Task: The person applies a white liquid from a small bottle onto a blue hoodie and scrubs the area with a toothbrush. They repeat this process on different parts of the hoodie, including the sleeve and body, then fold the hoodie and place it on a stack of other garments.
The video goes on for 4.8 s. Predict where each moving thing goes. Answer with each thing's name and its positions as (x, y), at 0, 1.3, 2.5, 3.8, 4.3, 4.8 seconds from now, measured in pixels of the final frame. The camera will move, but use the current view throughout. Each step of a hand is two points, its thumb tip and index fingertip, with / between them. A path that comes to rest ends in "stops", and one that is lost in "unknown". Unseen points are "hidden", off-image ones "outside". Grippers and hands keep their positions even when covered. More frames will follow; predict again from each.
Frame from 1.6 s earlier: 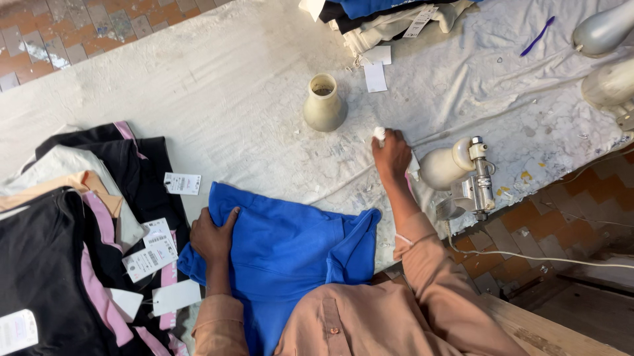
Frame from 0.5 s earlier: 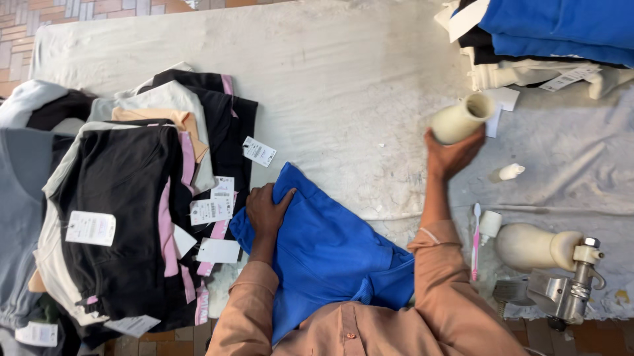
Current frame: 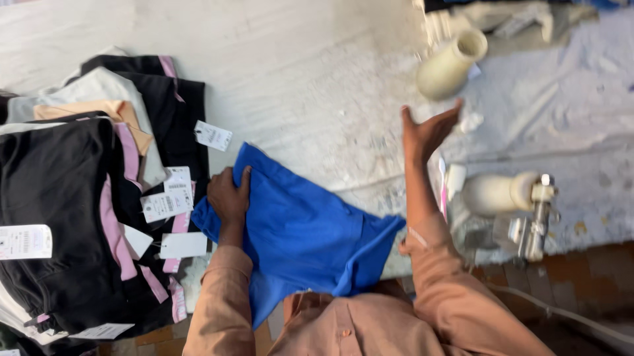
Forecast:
blue hoodie with white lettering: (297, 235) outside (307, 153) (307, 185) stops
left hand: (251, 162)/(235, 171) outside (232, 230)/(228, 220) (242, 300)/(240, 301) (240, 154)/(225, 141) (226, 135)/(207, 133)
right hand: (398, 102)/(462, 90) outside (407, 217)/(420, 203) (413, 276)/(418, 274) (365, 122)/(383, 105) (379, 87)/(386, 88)

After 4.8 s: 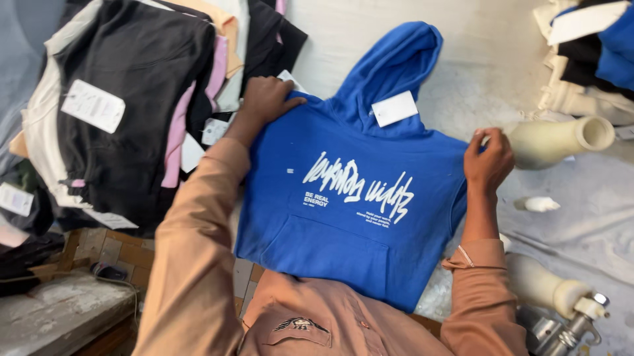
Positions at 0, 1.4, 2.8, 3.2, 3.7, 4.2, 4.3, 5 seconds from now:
left hand: (310, 99)/(293, 88) (261, 217)/(252, 211) (296, 178)/(293, 173) (297, 174)/(292, 175) (294, 176)/(290, 172) (296, 179)/(297, 170) stops
right hand: (475, 128)/(481, 132) (442, 250)/(460, 248) (383, 235)/(410, 225) (381, 236)/(410, 226) stops

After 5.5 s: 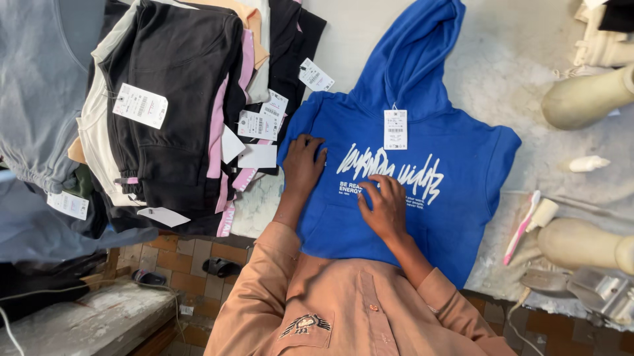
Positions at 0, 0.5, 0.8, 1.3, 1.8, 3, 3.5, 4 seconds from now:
small white dropper bottle: (587, 164) (587, 164) (587, 164) (587, 164) hidden (603, 170) (470, 168) (338, 187)
left hand: (326, 149)/(322, 138) (266, 210)/(264, 214) (235, 238)/(224, 245) (329, 201)/(313, 174) (296, 208)/(289, 206) (328, 183)/(320, 160) (317, 189)/(302, 162) (318, 229)/(316, 225)
right hand: (361, 196)/(362, 187) (437, 182)/(444, 172) (482, 159)/(500, 142) (439, 172)/(461, 154) (454, 169)/(474, 153) (586, 156)/(621, 169) (469, 164)/(473, 154) (340, 194)/(345, 182)

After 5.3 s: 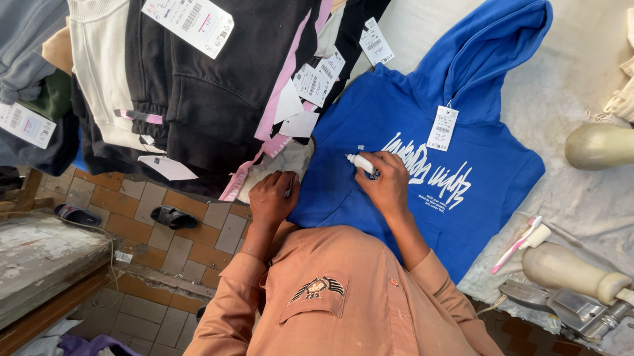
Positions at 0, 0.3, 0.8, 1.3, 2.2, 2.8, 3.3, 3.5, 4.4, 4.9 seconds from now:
small white dropper bottle: (363, 164) (358, 163) (545, 182) (583, 187) (567, 182) stops
pink and white toothbrush: (516, 245) (516, 245) (516, 245) (503, 230) (473, 195) (393, 170) (390, 173) (377, 182) (405, 175) (377, 176)
left hand: (294, 176)/(292, 178) (294, 175)/(292, 177) (294, 180)/(296, 177) (302, 173)/(301, 173) (343, 176)/(332, 137) (350, 179)/(333, 132) (345, 170)/(355, 132) (336, 175)/(351, 124) (335, 196)/(335, 175) (345, 183)/(334, 136)
right hand: (359, 167)/(360, 155) (359, 165)/(361, 152) (543, 168)/(562, 171) (578, 177)/(609, 187) (465, 187)/(470, 178) (364, 158)/(361, 150) (366, 158)/(367, 149) (352, 168)/(352, 162) (397, 177)/(396, 160) (355, 167)/(351, 158)

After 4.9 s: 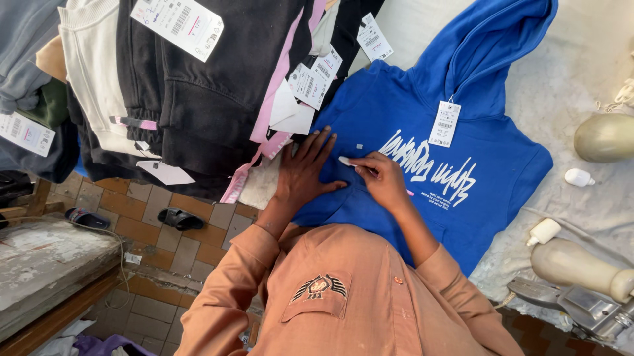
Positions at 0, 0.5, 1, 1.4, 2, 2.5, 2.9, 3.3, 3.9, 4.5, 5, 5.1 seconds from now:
pink and white toothbrush: (376, 176) (370, 173) (376, 170) (393, 162) (385, 168) (384, 164) (376, 173) (391, 178) (519, 223) stops
left hand: (345, 184)/(332, 135) (340, 187)/(326, 141) (340, 186)/(326, 140) (353, 172)/(341, 133) (352, 180)/(339, 128) (352, 179)/(338, 127) (352, 180)/(338, 127) (351, 182)/(337, 132) (355, 156)/(357, 142) (350, 142)/(365, 132) (364, 168)/(366, 149) (370, 203)/(360, 194)
right hand: (355, 167)/(350, 157) (354, 165)/(347, 155) (357, 162)/(351, 154) (376, 156)/(374, 144) (368, 161)/(362, 153) (368, 160)/(363, 151) (359, 164)/(352, 155) (374, 175)/(370, 166) (465, 163)/(470, 155) (366, 142)/(370, 141) (445, 197)/(447, 194) (480, 220)/(481, 222)

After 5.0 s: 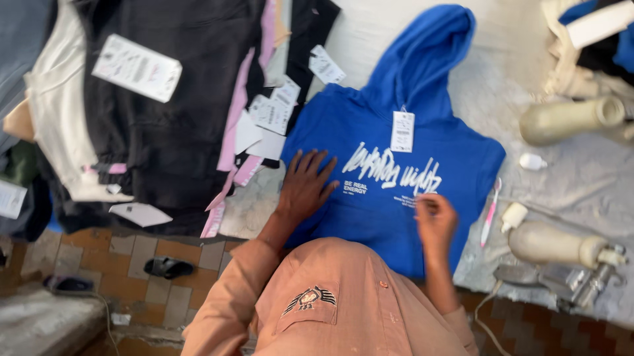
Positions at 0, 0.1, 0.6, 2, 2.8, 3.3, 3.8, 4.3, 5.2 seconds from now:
blue hoodie with white lettering: (394, 166) (394, 166) (394, 166) (383, 194) (388, 179) (388, 179) (387, 189) (400, 183) (411, 185)
left hand: (335, 184)/(334, 166) (347, 216)/(336, 210) (310, 180)/(301, 169) (272, 264)/(270, 261) (323, 287)/(322, 271) (296, 269)/(282, 253) (288, 253)/(287, 240) (299, 207)/(287, 191) (353, 150)/(334, 150)
right hand: (417, 200)/(419, 198) (454, 218)/(456, 219) (475, 261)/(477, 262) (437, 264)/(434, 263) (464, 269)/(466, 268) (449, 296)/(457, 286) (426, 282)/(429, 275) (425, 278)/(427, 273) (431, 213)/(429, 211)

